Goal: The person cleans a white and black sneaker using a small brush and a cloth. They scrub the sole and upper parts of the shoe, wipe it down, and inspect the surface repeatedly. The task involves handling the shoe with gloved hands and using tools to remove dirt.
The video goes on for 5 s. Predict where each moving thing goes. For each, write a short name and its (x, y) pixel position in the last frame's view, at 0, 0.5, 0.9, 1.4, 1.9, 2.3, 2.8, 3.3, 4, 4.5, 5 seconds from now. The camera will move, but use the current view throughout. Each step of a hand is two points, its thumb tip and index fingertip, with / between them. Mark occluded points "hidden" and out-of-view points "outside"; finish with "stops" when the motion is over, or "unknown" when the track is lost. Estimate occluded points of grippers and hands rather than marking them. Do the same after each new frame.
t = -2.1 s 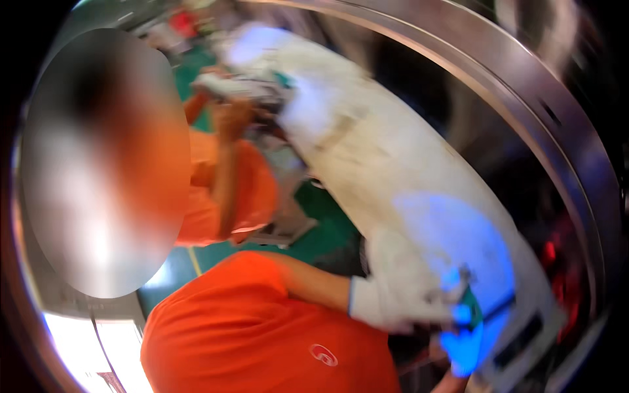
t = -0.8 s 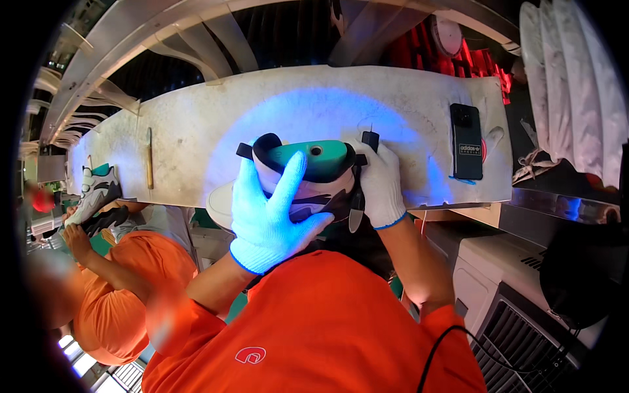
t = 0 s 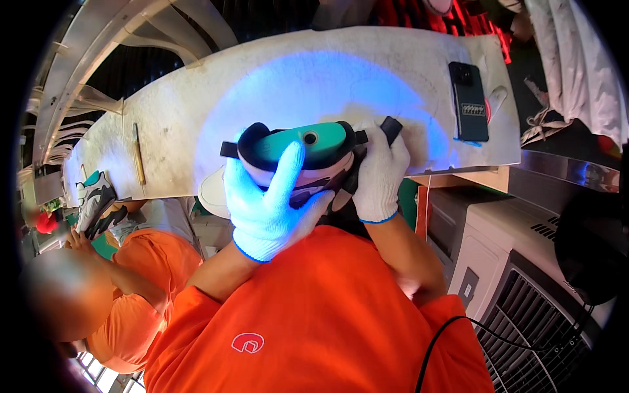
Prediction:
white and black sneaker with pink tread: (290, 172) (283, 165) (279, 176) (278, 176) (276, 179) (273, 179) (274, 179) (262, 170) (275, 173) (279, 119) (283, 122)
black-handled scraper tool: (374, 152) (367, 153) (365, 147) (352, 145) (346, 138) (323, 132) (320, 124) (371, 82) (381, 113) stops
left hand: (318, 194)/(299, 143) (305, 191)/(251, 125) (296, 210)/(295, 208) (304, 208)/(293, 200) (305, 210)/(291, 201) (304, 209)/(284, 198) (301, 211)/(273, 193) (265, 208)/(247, 191) (298, 214)/(298, 216) (214, 155)/(183, 104) (252, 167)/(222, 103)
right hand: (370, 127)/(363, 129) (362, 116)/(347, 115) (343, 132)/(335, 124) (332, 121)/(317, 120) (321, 119)/(304, 116) (301, 137)/(288, 130) (303, 134)/(296, 126) (351, 83)/(372, 74) (325, 145)/(323, 126) (323, 107)/(323, 73) (322, 105)/(321, 71)

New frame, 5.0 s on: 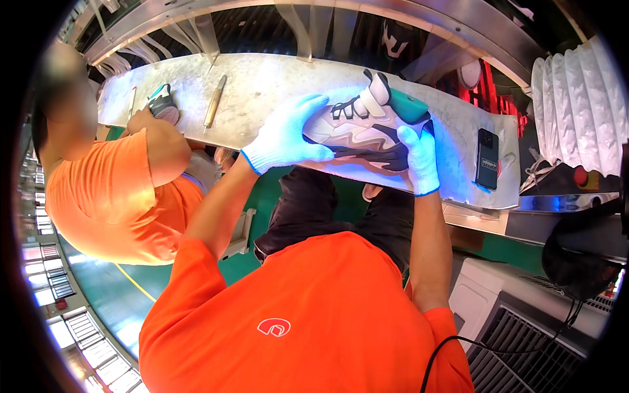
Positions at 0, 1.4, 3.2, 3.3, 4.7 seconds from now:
white and black sneaker with pink tread: (366, 131) (380, 125) (371, 151) (372, 148) (364, 111)
black-handled scraper tool: (433, 147) (433, 147) (433, 147) (433, 147) (408, 157)
left hand: (327, 154)/(324, 98) (367, 145)/(355, 94) (344, 108)/(340, 79) (340, 106)/(341, 79) (336, 136)/(335, 89)
right hand: (399, 128)/(400, 108) (395, 118)/(395, 106) (381, 189)/(392, 153) (377, 191)/(395, 153) (396, 157)/(405, 166)

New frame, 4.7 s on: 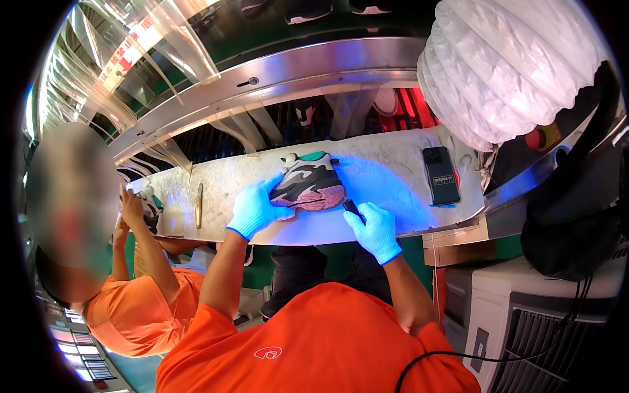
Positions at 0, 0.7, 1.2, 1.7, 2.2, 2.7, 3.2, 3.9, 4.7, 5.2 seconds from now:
white and black sneaker with pink tread: (308, 184) (311, 186) (308, 203) outside hidden hidden hidden hidden hidden hidden
black-handled scraper tool: (354, 210) (380, 196) (386, 195) (393, 195) stops
white and black sneaker upper on teal last: (305, 115) (305, 115) (305, 115) (305, 115) (305, 115) (289, 151) (271, 200) (273, 213) (273, 221) (261, 199)
black sole with pink tread: (309, 10) (309, 10) (309, 10) (309, 10) (309, 10) (296, 1) (297, 4) (294, 91) (331, 213) (334, 204)
left hand: (291, 213)/(279, 174) (297, 222)/(278, 192) (284, 227)/(247, 198) (290, 221)/(276, 205) (292, 214)/(279, 196) (312, 106)/(300, 102) (218, 210)/(245, 198) (322, 248)/(320, 231) (287, 263)/(289, 250) (275, 225)/(271, 208)
right hand: (346, 214)/(359, 218) (367, 196)/(382, 179) (348, 199)/(343, 181) outside (293, 22)/outside (293, 25)/(299, 14) (292, 26)/(297, 22) (340, 168)/(323, 163) (371, 231)/(380, 197) (353, 250)/(340, 228)

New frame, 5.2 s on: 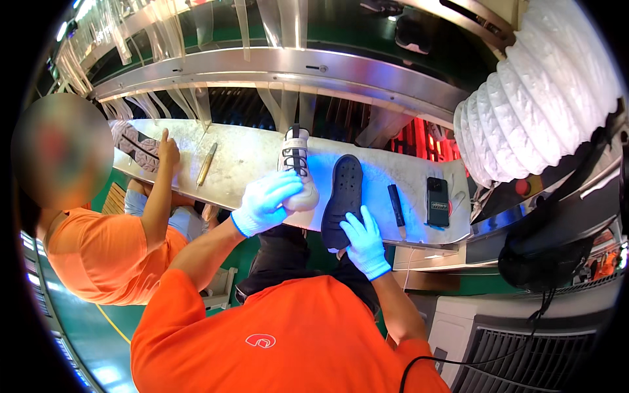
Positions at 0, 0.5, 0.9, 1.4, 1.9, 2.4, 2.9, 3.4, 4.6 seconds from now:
white and black sneaker upper on teal last: (296, 172) (337, 197) (339, 204) (332, 216) (330, 213) (330, 210) (333, 209) (338, 209) (338, 208)
black sole with pink tread: (343, 201) (345, 250) (345, 253) (333, 257) (338, 254) (338, 251) (332, 252) (330, 254) (320, 253)
left hand: (295, 201)/(301, 184) (341, 217)/(335, 185) (333, 234)/(332, 228) (332, 267)/(321, 248) (335, 262)/(317, 252) (335, 260)/(318, 252) (327, 259)/(311, 253) (321, 258)/(330, 221) (316, 262)/(323, 228)
right hand: (347, 247)/(345, 224) (359, 242)/(368, 217) (360, 246)/(367, 225) (342, 263)/(351, 248) (340, 263)/(351, 251) (341, 259)/(352, 250) (335, 259)/(350, 245) (324, 256)/(357, 224) (310, 252)/(342, 218)

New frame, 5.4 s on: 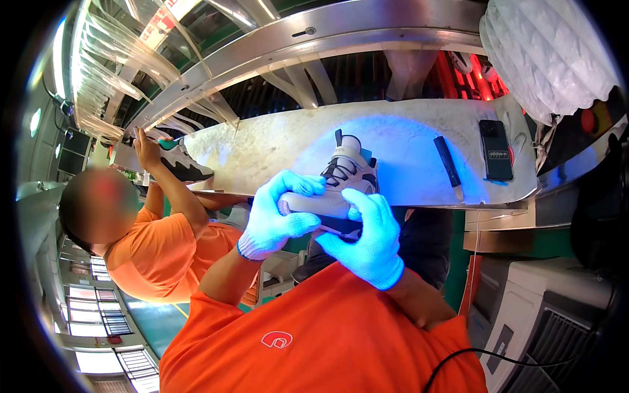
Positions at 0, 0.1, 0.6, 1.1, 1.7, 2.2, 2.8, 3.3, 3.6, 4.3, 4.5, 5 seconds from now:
white and black sneaker upper on teal last: (337, 182) (336, 182) (335, 180) (334, 179) (333, 177) (331, 174) stops
black sole with pink tread: (332, 225) (332, 225) (330, 223) (325, 218) (326, 214) (323, 210) (320, 207) (304, 204) (306, 205) (321, 202) (319, 199) (315, 199)
left hand: (317, 226)/(310, 193) (314, 226)/(307, 193) (309, 222)/(303, 190) (312, 224)/(301, 192) (305, 211)/(296, 181) (296, 213)/(292, 182) (291, 205)/(291, 177) (301, 189)/(291, 177) (314, 196)/(291, 185) (301, 207)/(303, 164) (296, 202)/(298, 160) (280, 208)/(288, 168)
right hand: (321, 232)/(345, 191) (325, 235)/(346, 194) (323, 230)/(338, 193) (316, 227)/(333, 187) (326, 229)/(348, 207) (328, 221)/(346, 201) (324, 217)/(342, 181) (309, 212)/(321, 177) (307, 212)/(318, 177) (328, 220)/(350, 190) (336, 223)/(357, 204) (334, 215)/(353, 198)

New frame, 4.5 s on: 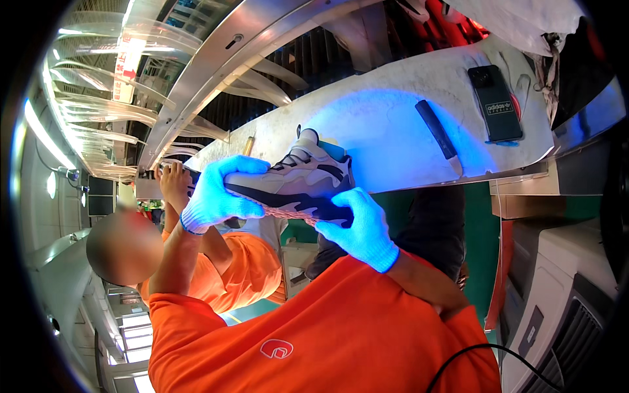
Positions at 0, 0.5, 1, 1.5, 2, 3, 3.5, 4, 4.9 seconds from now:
white and black sneaker upper on teal last: (300, 172) (298, 172) (293, 177) (297, 175) (297, 176) (295, 176) (297, 189) stops
black sole with pink tread: (292, 204) (290, 205) (288, 210) (291, 209) (290, 208) (289, 207) (293, 224) (298, 222) (300, 219)
left hand: (263, 215)/(263, 171) (254, 221)/(259, 179) (257, 224)/(258, 177) (265, 222)/(260, 179) (260, 221)/(259, 180) (252, 186)/(264, 173) (273, 222)/(283, 188) (280, 236)/(286, 176) (282, 234)/(284, 180)
right hand: (320, 224)/(337, 200) (316, 216)/(329, 196) (315, 219)/(326, 198) (314, 223)/(332, 201) (312, 217)/(330, 199) (305, 216)/(323, 188) (311, 228)/(312, 203) (312, 227)/(313, 201) (312, 224)/(316, 201)

